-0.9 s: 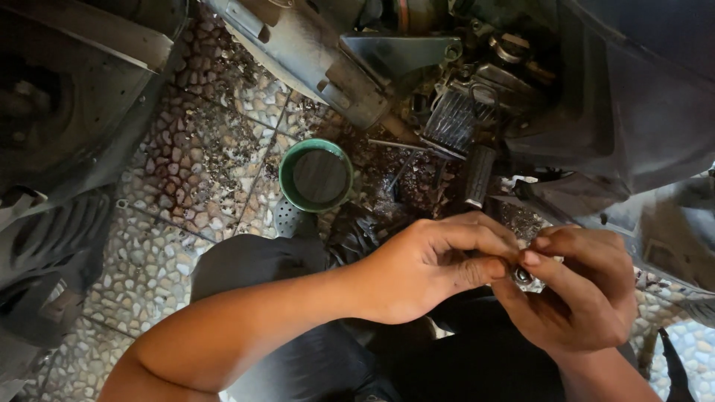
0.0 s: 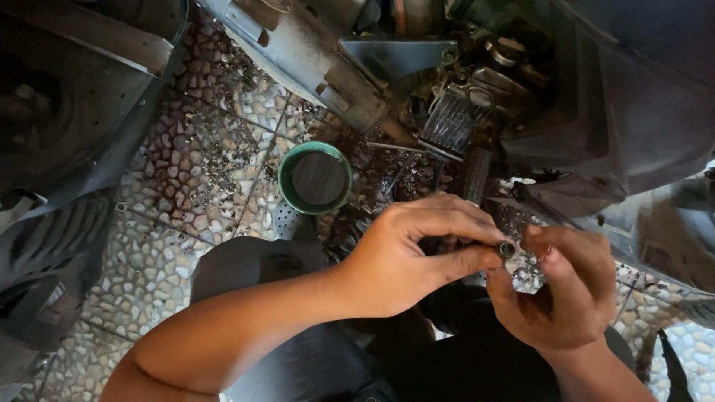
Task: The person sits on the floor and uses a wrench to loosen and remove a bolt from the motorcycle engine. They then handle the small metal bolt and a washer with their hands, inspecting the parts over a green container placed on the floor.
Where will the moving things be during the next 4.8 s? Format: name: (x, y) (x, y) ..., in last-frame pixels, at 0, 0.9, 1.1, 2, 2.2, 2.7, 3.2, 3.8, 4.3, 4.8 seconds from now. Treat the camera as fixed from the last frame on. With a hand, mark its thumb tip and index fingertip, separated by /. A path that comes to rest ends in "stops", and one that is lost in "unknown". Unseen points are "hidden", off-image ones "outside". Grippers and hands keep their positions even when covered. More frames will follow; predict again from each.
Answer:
small metal bolt: (506, 250) (504, 243) (502, 239) (500, 230) (504, 241) (502, 241) (502, 236) (488, 225) (497, 210) (494, 221)
left hand: (489, 265)/(492, 247) (486, 253)/(491, 234) (485, 252)/(488, 231) (480, 241)/(486, 224) (485, 250)/(496, 227) (487, 254)/(498, 229) (483, 246)/(492, 223) (477, 233)/(489, 215) (477, 230)/(485, 209) (479, 242)/(469, 217)
right hand: (497, 260)/(549, 243) (504, 248)/(532, 232) (493, 242)/(516, 233) (504, 251)/(525, 236) (512, 254)/(537, 235) (507, 247)/(516, 233) (547, 275)/(534, 242) (566, 268)/(546, 231) (538, 278)/(554, 228) (506, 244)/(526, 226)

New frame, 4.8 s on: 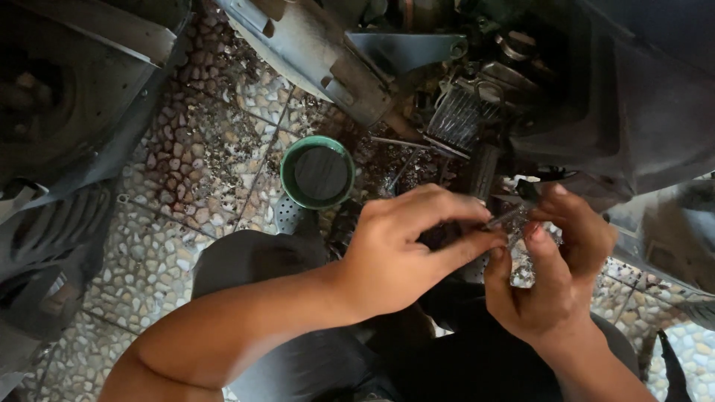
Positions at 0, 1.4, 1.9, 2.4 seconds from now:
small metal bolt: (504, 218) (503, 225) (506, 217) (501, 235)
left hand: (488, 239)/(479, 213) (489, 242)/(484, 216) (487, 237)/(486, 211) (487, 248)/(491, 225)
right hand: (513, 241)/(537, 222) (518, 237)/(516, 224) (536, 283)/(587, 215) (524, 283)/(563, 214)

